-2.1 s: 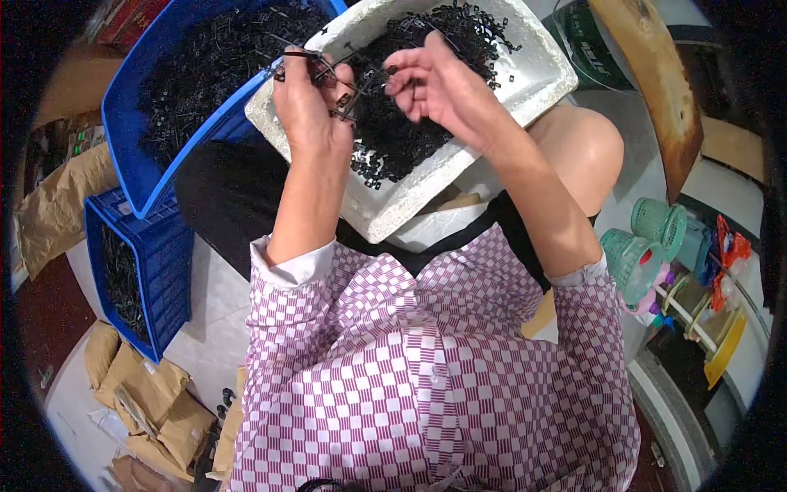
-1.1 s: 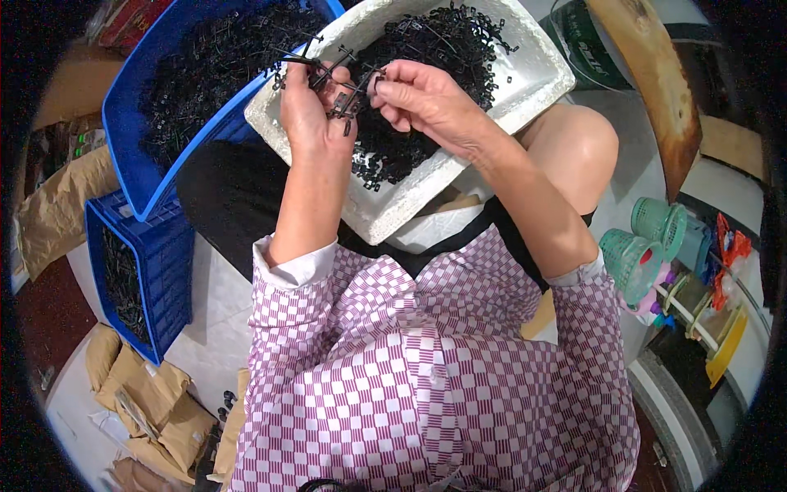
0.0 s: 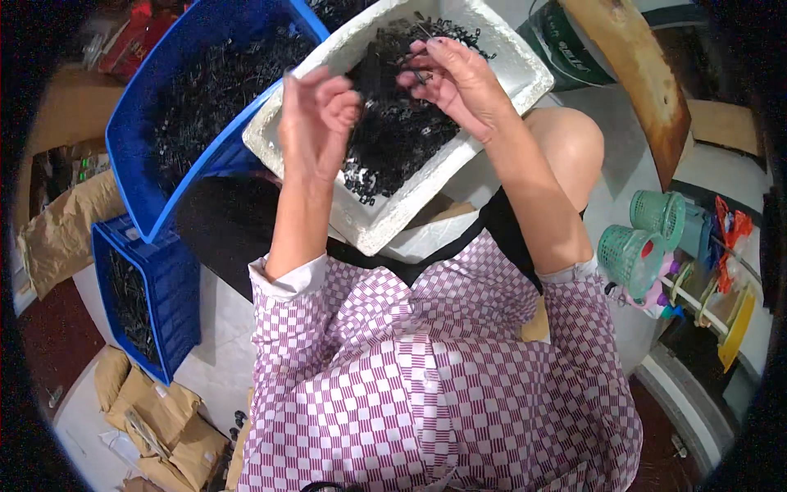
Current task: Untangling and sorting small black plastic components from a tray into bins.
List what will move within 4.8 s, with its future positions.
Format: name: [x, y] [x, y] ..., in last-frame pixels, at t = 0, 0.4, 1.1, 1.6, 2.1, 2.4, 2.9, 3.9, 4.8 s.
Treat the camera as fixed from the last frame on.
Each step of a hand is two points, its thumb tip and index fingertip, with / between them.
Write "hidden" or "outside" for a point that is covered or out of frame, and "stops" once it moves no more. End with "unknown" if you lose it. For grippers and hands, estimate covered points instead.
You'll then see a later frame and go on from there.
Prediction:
black plastic sprue with small clips: [406, 64] [352, 69] [315, 90] [340, 86] [355, 80] [354, 88] [380, 95] [368, 94] [367, 95]
left hand: [331, 75]/[349, 77] [338, 66]/[366, 69] [288, 87]/[310, 90] [324, 77]/[345, 90] [343, 75]/[362, 87] [354, 87]/[370, 104] [380, 94]/[394, 114] [365, 91]/[380, 104] [368, 91]/[383, 103]
right hand: [429, 50]/[410, 60] [406, 66]/[387, 61] [355, 119]/[362, 118] [380, 87]/[380, 81] [392, 71]/[388, 84] [429, 46]/[413, 59] [399, 49]/[402, 53] [378, 86]/[378, 93] [386, 78]/[374, 73]

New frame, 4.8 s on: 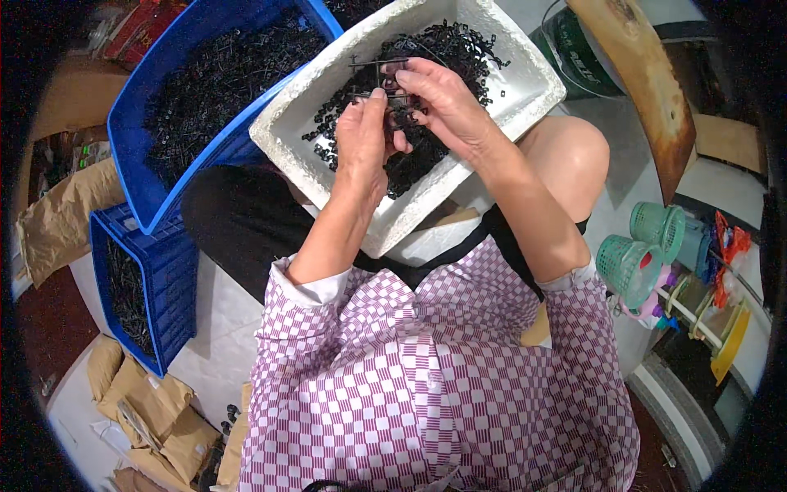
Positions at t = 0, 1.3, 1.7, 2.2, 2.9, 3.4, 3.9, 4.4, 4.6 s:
black plastic sprue with small clips: [381, 93] [424, 104] [363, 86] [393, 95] [383, 85] [351, 80] [384, 80] [316, 92] [327, 94]
left hand: [382, 90]/[396, 103] [419, 103]/[420, 125] [360, 84]/[372, 99] [391, 92]/[398, 109] [372, 81]/[382, 96] [345, 76]/[356, 90] [383, 79]/[388, 93] [287, 79]/[310, 84] [311, 77]/[330, 86]
right hand: [402, 78]/[390, 72] [462, 48]/[452, 50] [385, 98]/[382, 102] [418, 83]/[424, 74] [422, 61]/[413, 71] [383, 108]/[384, 107] [398, 90]/[400, 87] [392, 105]/[381, 107] [384, 118]/[377, 121]

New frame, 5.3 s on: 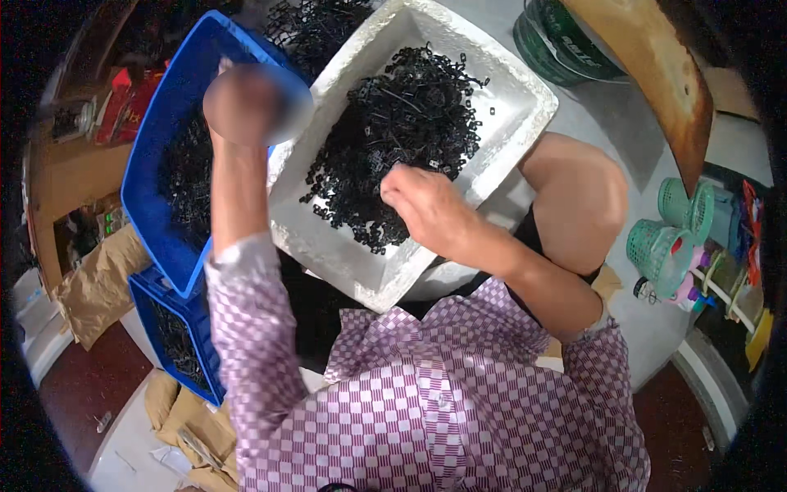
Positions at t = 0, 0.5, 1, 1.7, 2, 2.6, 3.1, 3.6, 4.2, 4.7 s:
black plastic sprue with small clips: hidden hidden [407, 96] [385, 106] [346, 117] [340, 127] [339, 144] [355, 146] [351, 151] [384, 151]
left hand: [235, 57]/[247, 64] outside [395, 102]/[398, 91] [367, 102]/[358, 84] [354, 115]/[369, 117] [338, 132]/[350, 128] [317, 130]/[342, 128] [329, 127]/[363, 137] [324, 140]/[358, 153] [373, 148]/[400, 167]
right hand: [387, 191]/[393, 188] [408, 225]/[398, 218] [405, 152]/[396, 139] [433, 130]/[417, 130] [402, 141]/[385, 130] [375, 137]/[372, 139] [394, 113]/[381, 127] [380, 123]/[383, 128] [410, 98]/[404, 107] [394, 97]/[392, 97]

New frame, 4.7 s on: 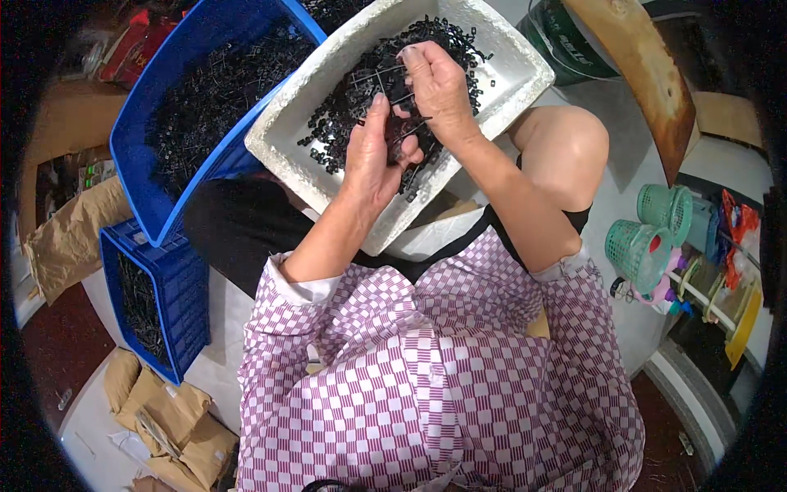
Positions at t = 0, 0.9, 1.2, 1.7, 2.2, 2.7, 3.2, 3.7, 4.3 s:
black plastic sprue with small clips: [389, 101] [379, 102] [403, 102] [407, 106] [354, 94] [366, 88] [373, 80] [350, 86] [333, 85]
left hand: [380, 95]/[402, 116] [376, 102]/[391, 126] [401, 107]/[410, 136] [404, 107]/[413, 134] [348, 85]/[372, 105] [360, 84]/[371, 92] [375, 73]/[381, 84] [336, 75]/[354, 86] [315, 77]/[335, 84]
right hand: [405, 53]/[401, 56] [385, 86]/[384, 86] [425, 68]/[431, 63] [416, 55]/[415, 69] [393, 91]/[390, 96] [376, 100]/[380, 103] [382, 81]/[388, 85] [400, 77]/[392, 86] [376, 117]/[377, 123]

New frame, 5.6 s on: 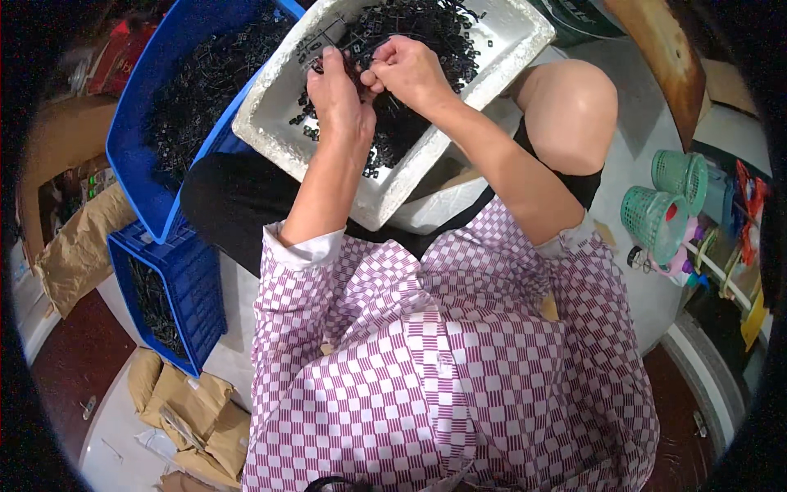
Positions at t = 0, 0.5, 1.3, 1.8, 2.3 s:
black plastic sprue with small clips: [338, 59] [331, 67] [369, 42] [368, 64] [368, 84]
left hand: [327, 50]/[344, 56] [301, 53]/[328, 52] [304, 44]/[306, 25] [370, 48]/[374, 45] [368, 44]/[369, 41]
right hand: [375, 65]/[378, 59] [393, 63]/[388, 55] [412, 15]/[402, 25] [376, 36]/[377, 47] [390, 3]/[377, 23]

